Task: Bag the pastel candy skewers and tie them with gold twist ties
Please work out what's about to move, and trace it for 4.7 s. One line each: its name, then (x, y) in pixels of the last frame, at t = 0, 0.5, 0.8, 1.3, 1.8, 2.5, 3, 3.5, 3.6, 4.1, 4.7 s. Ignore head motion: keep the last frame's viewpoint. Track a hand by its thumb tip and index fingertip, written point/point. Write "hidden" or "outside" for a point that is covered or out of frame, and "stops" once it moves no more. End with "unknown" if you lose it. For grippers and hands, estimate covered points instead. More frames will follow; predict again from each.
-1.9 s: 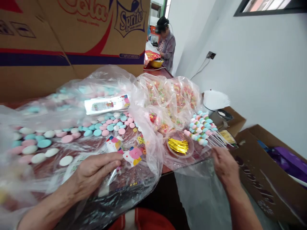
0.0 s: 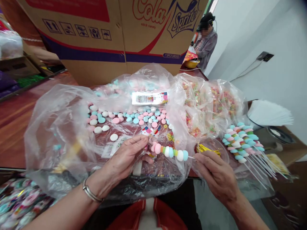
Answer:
pastel candy skewer with pink tip: (171, 152) (171, 151) (171, 151) (168, 152) (173, 145) (180, 150) (177, 152) (170, 164) (170, 162) (174, 157) (175, 156)
clear printed candy bag: (144, 152) (146, 151) (147, 153) (149, 150) (147, 148) (142, 151) (143, 151) (141, 158) (141, 157) (136, 152) (141, 151)
left hand: (152, 140)/(153, 144) (155, 142)/(155, 144) (155, 141)/(156, 146) (154, 142)/(157, 143) (147, 139)/(153, 139) (140, 150)/(147, 150) (144, 149)/(148, 152) (146, 153)/(144, 160) (146, 152)/(143, 159) (142, 151)/(140, 158) (145, 149)/(139, 156)
right hand: (199, 162)/(192, 157) (197, 164)/(191, 160) (198, 164)/(188, 160) (191, 163)/(183, 160) (199, 158)/(193, 153) (207, 160)/(201, 156) (206, 160)/(200, 157) (199, 162)/(192, 161) (199, 161)/(191, 159) (204, 161)/(196, 161) (204, 163)/(196, 161)

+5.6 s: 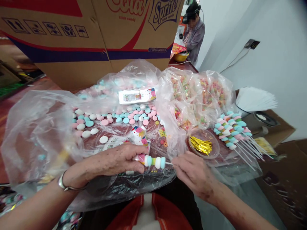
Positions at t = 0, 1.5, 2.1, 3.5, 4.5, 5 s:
pastel candy skewer with pink tip: (153, 162) (147, 152) (144, 151) (144, 150) (146, 148) (142, 155)
clear printed candy bag: (133, 159) (138, 140) (132, 140) (134, 139) (134, 136) (133, 142)
left hand: (147, 170)/(147, 165) (142, 123)/(142, 126) (130, 121)/(133, 123) (133, 120)/(133, 129) (126, 122)/(134, 126) (132, 121)/(129, 127)
right hand: (177, 165)/(171, 169) (158, 168)/(154, 176) (160, 167)/(156, 173) (161, 165)/(156, 170) (161, 165)/(156, 169) (153, 168)/(150, 179)

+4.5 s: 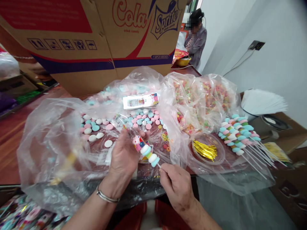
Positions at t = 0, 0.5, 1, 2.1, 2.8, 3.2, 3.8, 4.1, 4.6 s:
pastel candy skewer with pink tip: (148, 153) (144, 159) (148, 154) (145, 153) (143, 150) (144, 151) (141, 148) (138, 142) (137, 141)
clear printed candy bag: (137, 141) (136, 146) (138, 146) (136, 146) (139, 145) (139, 147) (140, 147) (138, 141) (136, 140)
left hand: (130, 127)/(137, 131) (135, 126)/(132, 131) (141, 128)/(136, 135) (133, 128)/(133, 133) (132, 130)/(139, 133) (133, 130)/(134, 136) (142, 133)/(142, 138) (149, 138)/(147, 145) (152, 149)/(160, 153)
right hand: (164, 170)/(159, 174) (156, 173)/(153, 185) (162, 168)/(159, 179) (160, 169)/(157, 174) (155, 162)/(153, 171) (160, 164)/(157, 167) (158, 162)/(155, 159) (157, 164)/(153, 168) (158, 161)/(153, 163)

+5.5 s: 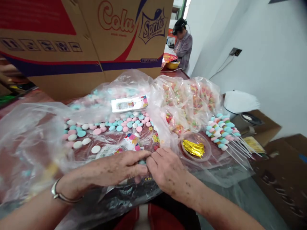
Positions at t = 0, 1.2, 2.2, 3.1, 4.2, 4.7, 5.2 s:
pastel candy skewer with pink tip: (141, 164) (139, 162) (142, 169) (136, 159) hidden hidden hidden
clear printed candy bag: (141, 164) (138, 164) (141, 170) (136, 159) hidden hidden hidden
gold twist tie: hidden (193, 140) (156, 150) (142, 144) hidden hidden hidden
clear printed candy bag: hidden hidden hidden hidden (114, 158) (128, 154) (124, 157)
left hand: (150, 169)/(152, 170) (152, 146)/(147, 151) (159, 154)/(157, 155) (133, 140)/(143, 147) unknown
right hand: (150, 166)/(149, 168) (196, 142)/(193, 143) (158, 159)/(155, 158) (150, 144)/(146, 148) (134, 162)/(134, 170) (136, 184)/(135, 191) (131, 191)/(129, 201)

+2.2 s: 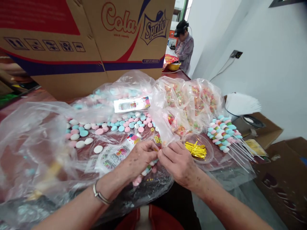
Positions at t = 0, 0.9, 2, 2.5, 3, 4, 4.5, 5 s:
pastel candy skewer with pink tip: (145, 170) (140, 160) hidden hidden hidden hidden hidden hidden
clear printed candy bag: (144, 171) (140, 160) hidden hidden hidden hidden hidden hidden
gold twist tie: (159, 151) (146, 145) hidden hidden hidden hidden hidden hidden
pastel candy skewer with blue tip: hidden hidden hidden hidden hidden hidden (226, 131) (210, 123)
clear printed candy bag: hidden hidden (117, 159) (131, 155) (126, 157) (144, 148) (147, 146) (141, 145)
left hand: (162, 156)/(160, 156) (137, 141)/(147, 148) unknown
right hand: (161, 160)/(158, 160) (154, 145)/(150, 149) (137, 162)/(137, 171) (138, 186)/(138, 192) (133, 192)/(131, 202) (160, 144)/(167, 158) (241, 134)/(238, 138) (232, 138)/(227, 135)

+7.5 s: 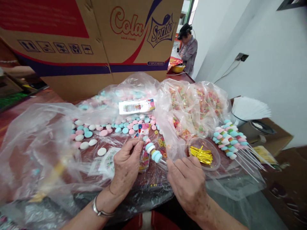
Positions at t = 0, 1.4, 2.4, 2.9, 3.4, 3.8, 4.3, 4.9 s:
pastel candy skewer with blue tip: (153, 151) (173, 148) (159, 161) (155, 164) (149, 156) (147, 150) (138, 159) (142, 156)
clear printed candy bag: (139, 155) (131, 159) (136, 163) (132, 167) (135, 150) (128, 140) (127, 148) (132, 146)
left hand: (142, 143)/(144, 143) (133, 157)/(138, 158) (138, 160)/(132, 169) (146, 174)/(150, 168) (153, 167)/(159, 151) (122, 143)/(127, 143) (126, 128)/(126, 133) (136, 130)/(135, 135)
right hand: (170, 167)/(165, 162) (201, 157)/(194, 155) (189, 162)/(183, 159) (181, 163)/(175, 164) (169, 171)/(165, 179) (169, 169)/(163, 175) (161, 179)/(152, 176) (158, 174)/(157, 184)

